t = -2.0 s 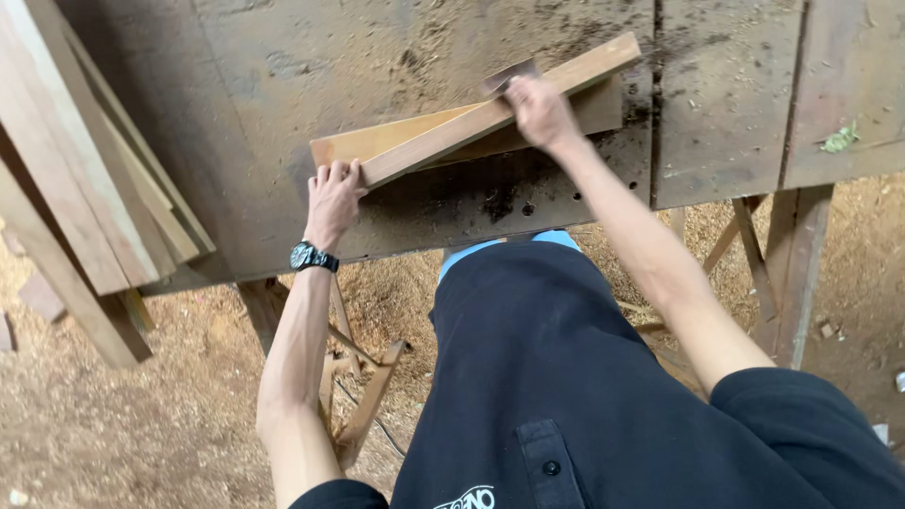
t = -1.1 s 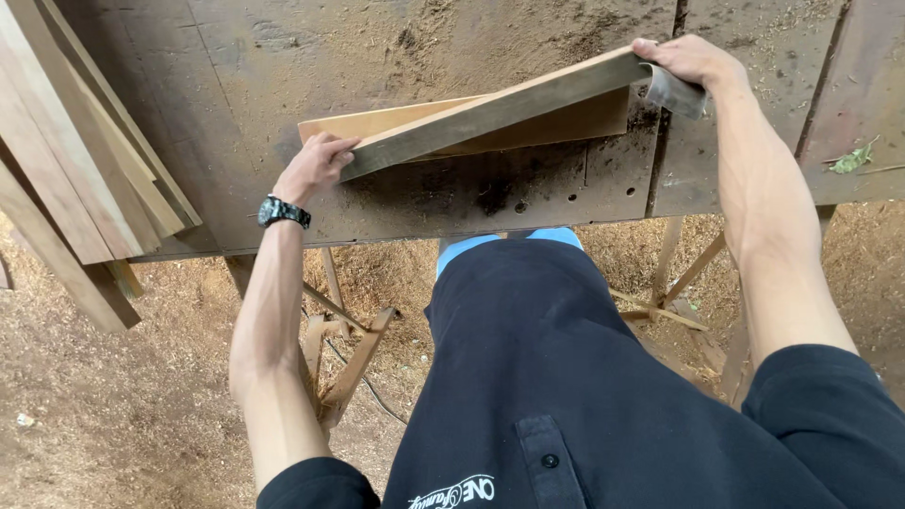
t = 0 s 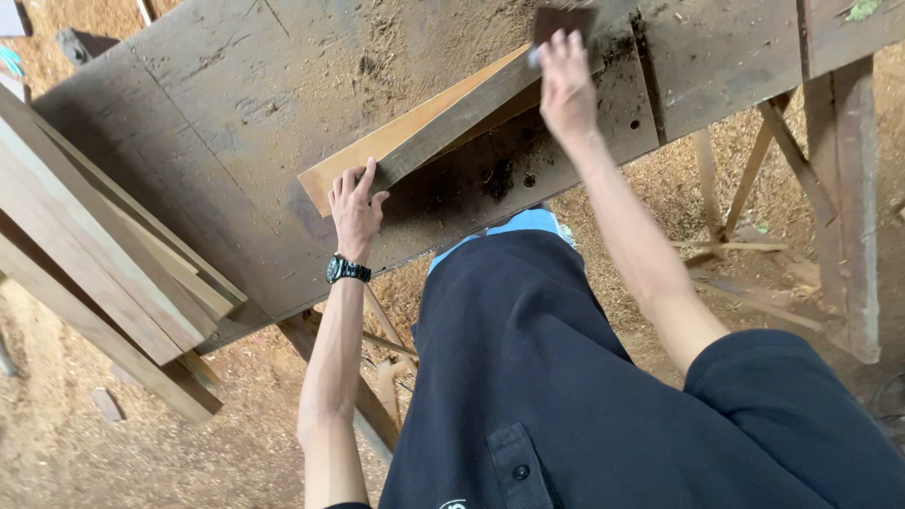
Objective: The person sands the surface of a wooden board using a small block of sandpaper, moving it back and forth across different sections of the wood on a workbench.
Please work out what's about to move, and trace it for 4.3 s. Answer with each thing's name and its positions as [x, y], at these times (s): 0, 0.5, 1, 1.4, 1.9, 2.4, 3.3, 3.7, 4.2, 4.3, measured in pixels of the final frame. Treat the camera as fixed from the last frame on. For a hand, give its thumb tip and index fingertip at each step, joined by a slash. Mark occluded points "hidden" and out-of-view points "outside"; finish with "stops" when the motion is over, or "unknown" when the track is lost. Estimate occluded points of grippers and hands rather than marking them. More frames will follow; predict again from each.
long narrow wooden board with a grey face: [484, 100] [493, 100] [499, 95] [493, 95] [492, 100] [496, 92] [490, 107] [493, 101] [501, 92] [501, 92]
small dark brown piece of sandpaper: [563, 28] [585, 24] [543, 41] [506, 86] [501, 84] [493, 89] [524, 62] [591, 23] [609, 3] [605, 12]
right hand: [549, 67]/[538, 50] [580, 59]/[568, 50] [575, 64]/[574, 62] [507, 120]/[498, 104] [483, 101]/[494, 71] [490, 98]/[489, 56] [523, 68]/[543, 28] [582, 30]/outside [595, 10]/outside [591, 15]/outside

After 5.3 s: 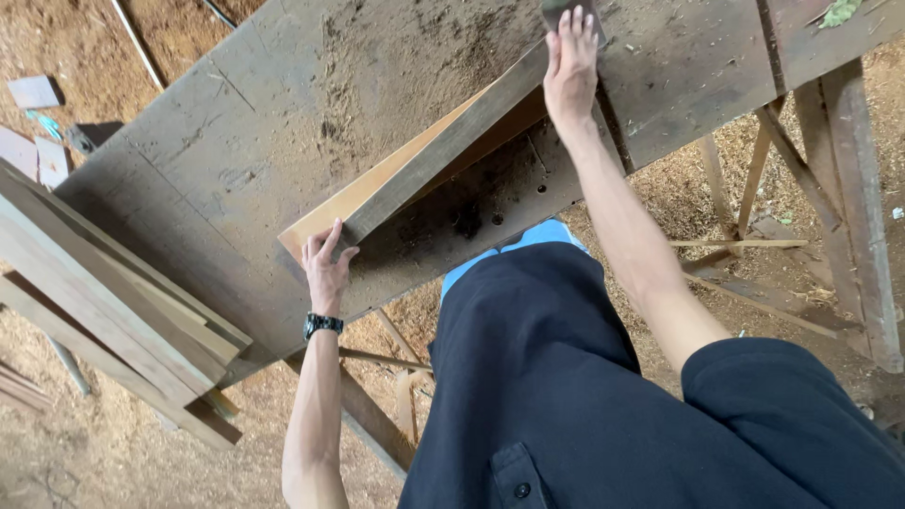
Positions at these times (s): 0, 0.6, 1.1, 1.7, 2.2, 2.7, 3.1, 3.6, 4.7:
long narrow wooden board with a grey face: [464, 129] [463, 133] [464, 131] [440, 162] [443, 146] [437, 143] stops
small dark brown piece of sandpaper: [570, 18] [569, 36] [566, 18] [550, 60] [561, 19] [556, 31] [559, 34] [567, 19] [478, 80]
left hand: [356, 252]/[338, 222] [355, 255]/[337, 224] [354, 254]/[337, 223] [471, 152]/[474, 120] [467, 147]/[473, 120] [463, 139]/[467, 113] [464, 140]/[467, 115] [464, 144]/[468, 119] [432, 171]/[410, 138]
right hand: [552, 46]/[565, 19] [553, 54]/[563, 30] [544, 53]/[552, 27] [529, 82]/[535, 56] [540, 57]/[548, 32] [539, 63]/[547, 39] [542, 64]/[551, 41] [543, 40]/[550, 20] [492, 90]/[490, 71]

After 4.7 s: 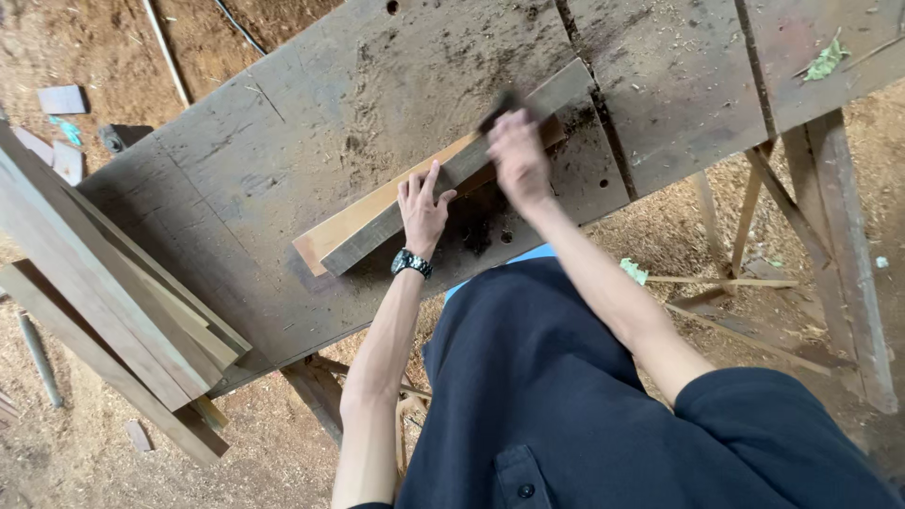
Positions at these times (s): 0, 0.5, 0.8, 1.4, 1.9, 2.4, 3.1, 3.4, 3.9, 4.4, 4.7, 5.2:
long narrow wooden board with a grey face: [458, 168] [457, 169] [455, 170] [445, 172] [437, 170] [437, 170] [448, 155] [444, 158] [442, 156] [456, 144] stops
small dark brown piece of sandpaper: [503, 116] [476, 136] [561, 66] [520, 85] [533, 78] [424, 152] [453, 121] [552, 75] [529, 83] [530, 101] [537, 98] [501, 122]
left hand: [453, 195]/[436, 162] [451, 195]/[435, 164] [452, 193]/[435, 162] [448, 174]/[428, 140] [376, 212]/[306, 141] [394, 239]/[375, 215] [426, 213]/[410, 182] [437, 194]/[433, 166] [422, 203]/[425, 165] [423, 197]/[430, 156] [416, 197]/[428, 157] [413, 204]/[430, 162]
right hand: [515, 126]/[515, 109] [482, 153]/[481, 138] [543, 97]/[537, 100] [512, 115]/[507, 104] [516, 101]/[512, 103] [433, 168]/[431, 176] [455, 134]/[453, 140] [533, 103]/[527, 103] [516, 120]/[508, 105] [497, 121]/[513, 106] [512, 106]/[523, 99] [488, 122]/[479, 135]

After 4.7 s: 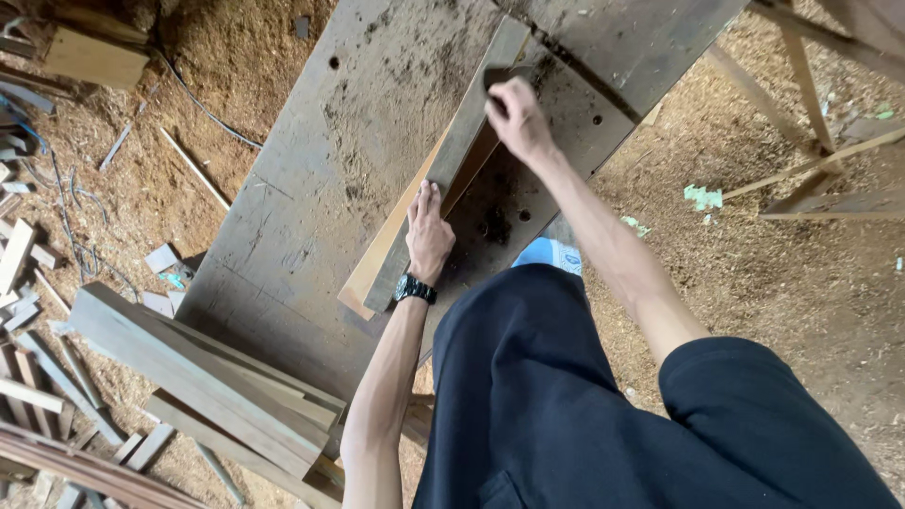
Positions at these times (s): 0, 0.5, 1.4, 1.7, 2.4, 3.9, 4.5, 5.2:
long narrow wooden board with a grey face: [448, 164] [451, 166] [449, 162] [457, 154] [445, 165] [443, 170] [441, 169] [420, 190]
small dark brown piece of sandpaper: [508, 82] [483, 122] [482, 118] [544, 19] [495, 100] [466, 84] [467, 79] [425, 161]
left hand: [438, 224]/[432, 185] [438, 231]/[436, 189] [439, 231]/[433, 187] [442, 235]/[436, 190] [441, 234]/[431, 191] [451, 229]/[434, 186] [452, 222]/[431, 185] [423, 274]/[392, 262]
right hand: [488, 101]/[495, 90] [470, 128]/[469, 143] [470, 123]/[471, 128] [523, 30]/[518, 45] [484, 109]/[486, 114] [452, 112]/[459, 105] [465, 118]/[457, 111] [434, 192]/[421, 178]

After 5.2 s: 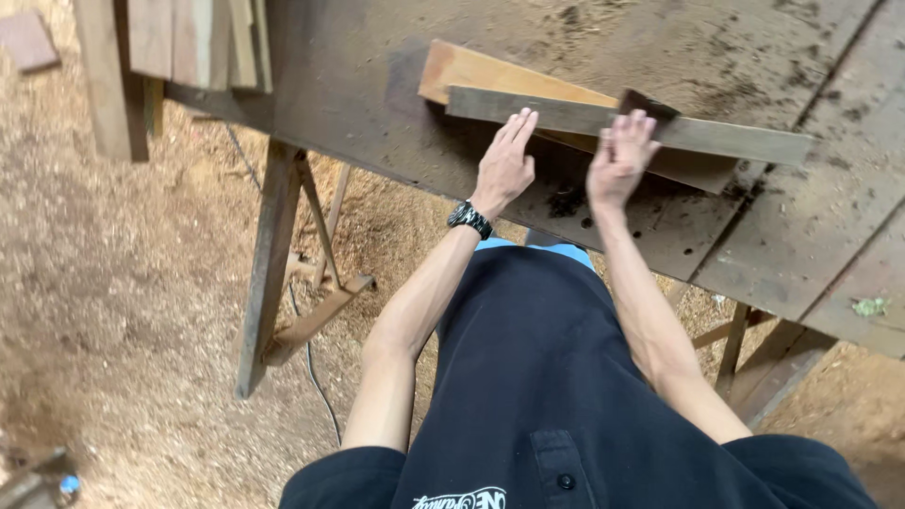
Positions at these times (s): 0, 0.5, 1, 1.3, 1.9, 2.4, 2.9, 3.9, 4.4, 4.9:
long narrow wooden board with a grey face: [625, 126] [615, 118] [615, 118] [615, 118] [644, 116] [657, 123] [664, 123] [641, 121] [648, 123] [649, 122]
small dark brown piece of sandpaper: [645, 116] [698, 119] [468, 79] [657, 113] [690, 103] [614, 106] [606, 114] [806, 145] [588, 113] [688, 122]
left hand: [521, 155]/[529, 113] [414, 247]/[417, 246] [411, 251]/[417, 244] [467, 171]/[473, 135] [502, 147]/[515, 87] [506, 151]/[520, 92] [511, 152]/[523, 93] [502, 149]/[514, 94] stops
right hand: [605, 134]/[618, 114] [656, 126]/[668, 110] [461, 120]/[458, 99] [616, 128]/[626, 112] [654, 128]/[654, 109] [599, 139]/[596, 126] [604, 139]/[598, 124] [789, 143]/[801, 126] [553, 141]/[554, 124] [656, 135]/[671, 117]

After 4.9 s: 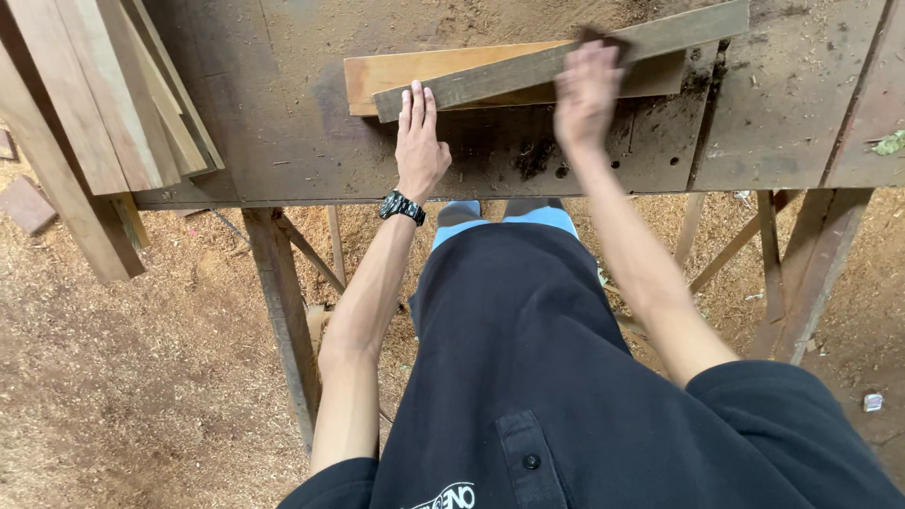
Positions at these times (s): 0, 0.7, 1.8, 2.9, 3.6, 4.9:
long narrow wooden board with a grey face: [560, 62] [589, 59] [596, 60] [564, 59] [537, 58] [510, 52]
small dark brown piece of sandpaper: [601, 47] [534, 64] [756, 13] [717, 12] [630, 4] [512, 24]
left hand: [431, 144]/[425, 88] [441, 148]/[434, 88] [448, 141]/[443, 84] [437, 137]/[430, 85] [429, 134]/[416, 86] [425, 131]/[411, 86]
right hand: [576, 71]/[584, 48] [531, 95]/[522, 90] [707, 32]/[718, 6] [676, 33]/[683, 7] [603, 16]/[598, 14] [502, 26]/[513, 43]

